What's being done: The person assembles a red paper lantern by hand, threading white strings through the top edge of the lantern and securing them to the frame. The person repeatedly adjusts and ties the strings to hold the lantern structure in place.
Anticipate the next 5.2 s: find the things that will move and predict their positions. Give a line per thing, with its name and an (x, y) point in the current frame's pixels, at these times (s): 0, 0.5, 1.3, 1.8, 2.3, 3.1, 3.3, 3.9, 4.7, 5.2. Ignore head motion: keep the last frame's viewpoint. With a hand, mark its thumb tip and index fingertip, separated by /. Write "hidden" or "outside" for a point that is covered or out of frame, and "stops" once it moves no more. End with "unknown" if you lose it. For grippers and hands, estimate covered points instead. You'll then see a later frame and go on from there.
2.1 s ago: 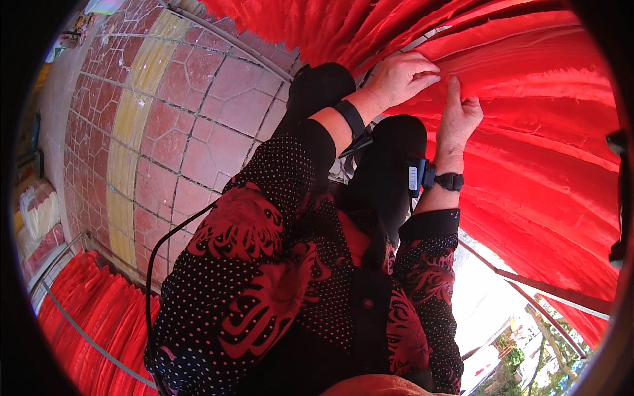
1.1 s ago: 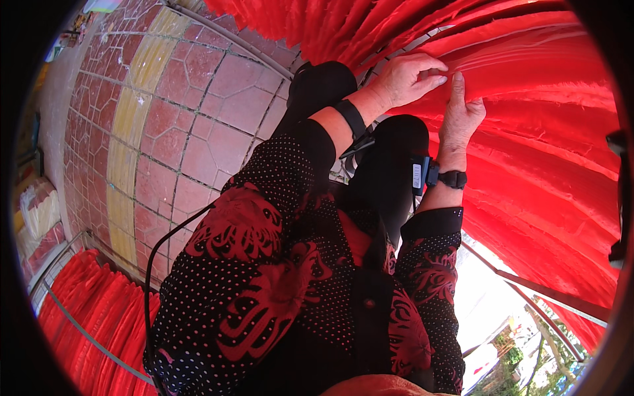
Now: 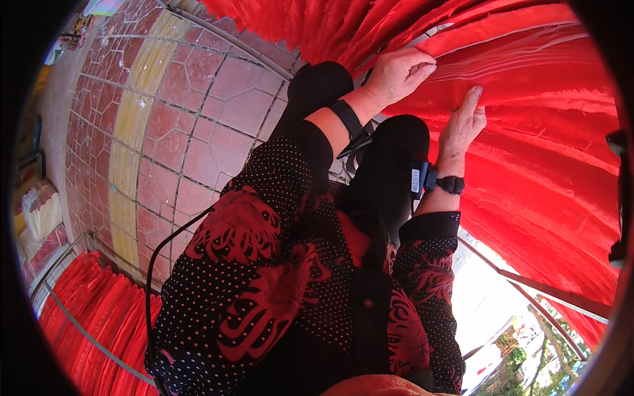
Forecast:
bundle of red paper sheets: (480, 61) (466, 56) (444, 52) (425, 55) (428, 54) (424, 58) (421, 57) (423, 55) (434, 28) (431, 17)
left hand: (430, 68)/(432, 61) (415, 53)/(407, 43) (376, 27)/(377, 30) (351, 11)/(355, 16) (335, 0)/(339, 4) outside outside (370, 24)/(369, 29) (417, 93)/(419, 89) (401, 50)/(394, 32)
right hand: (475, 87)/(458, 91) (446, 95)/(435, 106) (462, 108)/(449, 109) (472, 119)/(460, 115) (476, 125)/(465, 119) (481, 130)/(474, 121) (480, 128)/(472, 120) (448, 102)/(443, 109) (423, 86)/(428, 88) (437, 92)/(437, 99)

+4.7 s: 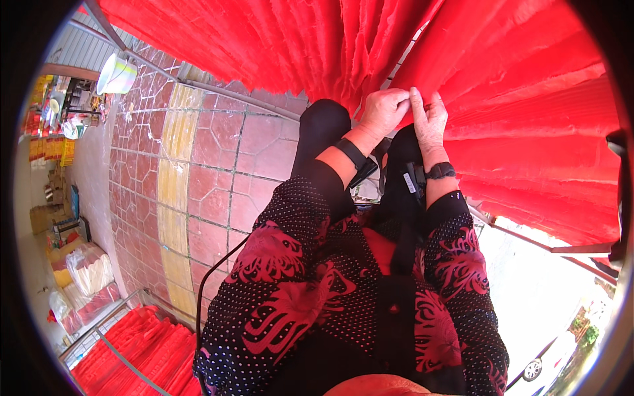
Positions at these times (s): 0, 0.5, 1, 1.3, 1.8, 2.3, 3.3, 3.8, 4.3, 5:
bundle of red paper sheets: (398, 35) (392, 26) (386, 28) (379, 26) (380, 23) (378, 24) (365, 27) hidden hidden hidden
bundle of red paper sheets: hidden hidden hidden (431, 46) (427, 43) (420, 41) (405, 39) (403, 48) (400, 49) (397, 49)
left hand: (408, 99)/(409, 95) (378, 67)/(365, 53) (370, 66)/(358, 56) (370, 66)/(363, 63) (372, 69)/(362, 57) (378, 73)/(371, 61) (385, 72)/(367, 61) (369, 66)/(364, 67) (351, 64)/(345, 65) (378, 73)/(379, 76)
right hand: (411, 91)/(418, 92) (426, 92)/(430, 98) (415, 97)/(430, 100) (407, 98)/(420, 98) (397, 105)/(400, 99) (385, 110)/(387, 86) (416, 78)/(409, 79) (426, 81)/(418, 83) (438, 83)/(429, 83) (416, 82)/(419, 79)

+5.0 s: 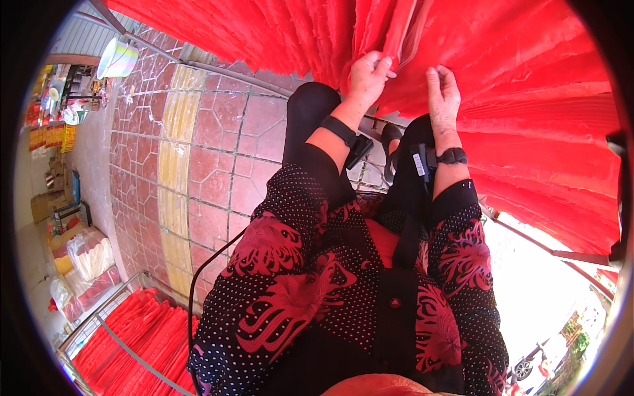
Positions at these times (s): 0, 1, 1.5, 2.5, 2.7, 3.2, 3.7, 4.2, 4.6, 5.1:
bundle of red paper sheets: (411, 35) (395, 27) outside hidden hidden hidden hidden hidden hidden hidden
left hand: (389, 58)/(390, 61) (365, 56)/(363, 68) (379, 68)/(370, 65) unknown
right hand: (429, 70)/(432, 67) (416, 81)/(421, 82) (411, 76)/(416, 76) unknown

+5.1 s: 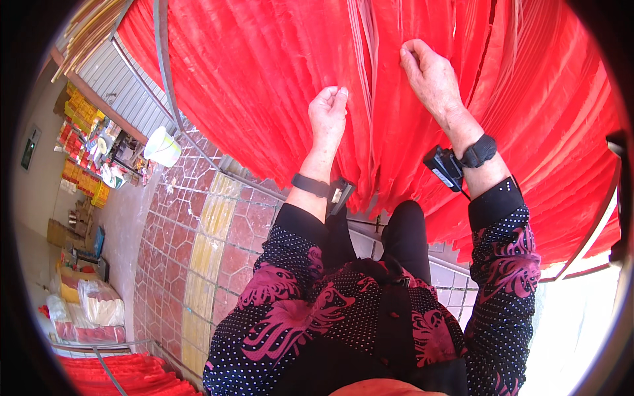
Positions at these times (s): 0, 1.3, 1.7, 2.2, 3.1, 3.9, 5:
bundle of red paper sheets: (359, 69) (372, 100) hidden hidden hidden hidden hidden
bundle of red paper sheets: (404, 59) (403, 101) (390, 111) (384, 109) (382, 122) (391, 100) (390, 103)
left hand: (346, 90)/(344, 92) (370, 123)/(370, 125) (380, 140)/(379, 145) (367, 139)/(368, 142) (354, 149)/(352, 150) (383, 96)/(380, 92) (374, 95)/(359, 95)
right hand: (402, 51)/(405, 49) (400, 108)/(402, 111) (389, 122)/(396, 122) (405, 123)/(408, 128) (407, 134)/(410, 138) stops

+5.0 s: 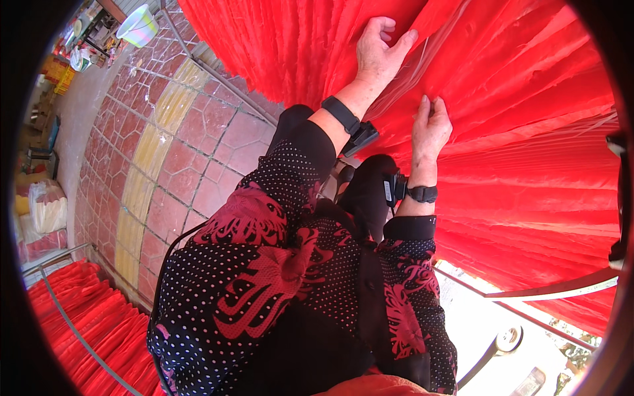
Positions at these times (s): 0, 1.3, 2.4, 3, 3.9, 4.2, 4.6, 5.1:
bundle of red paper sheets: (426, 54) (431, 47) (431, 52) (430, 56) (424, 59) (415, 61) (418, 65) (413, 68)
left hand: (414, 37)/(394, 28) (431, 54)/(405, 32) (431, 35)/(422, 29) (414, 43)/(409, 35) (403, 66)/(395, 53) (390, 61)/(386, 52) (400, 76)/(393, 59) (382, 78)/(375, 66)

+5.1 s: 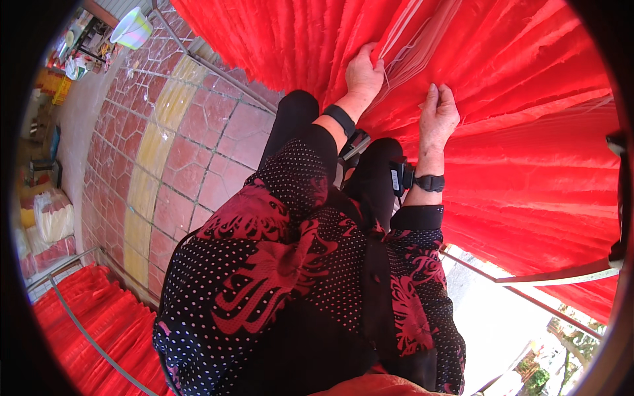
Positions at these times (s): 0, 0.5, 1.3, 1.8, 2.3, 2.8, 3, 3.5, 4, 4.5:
bundle of red paper sheets: (414, 48) (411, 17) (409, 54) (412, 64) (410, 67) (403, 66) (406, 64) (411, 58) (434, 28) outside
left hand: (382, 60)/(374, 47) (374, 64)/(372, 56) (377, 73)/(373, 66) (379, 73)/(376, 67) (372, 95)/(384, 85) (357, 89)/(370, 82) (359, 95)/(373, 87) (350, 97)/(357, 88) (406, 64)/(404, 40) outside
right hand: (432, 86)/(433, 85) (427, 85)/(428, 82) (435, 88)/(436, 83) (434, 90)/(437, 86) (439, 95)/(442, 90) (438, 95)/(441, 90) (438, 96)/(440, 91) (452, 104)/(453, 99) (447, 102)/(448, 98) (430, 80)/(435, 75)

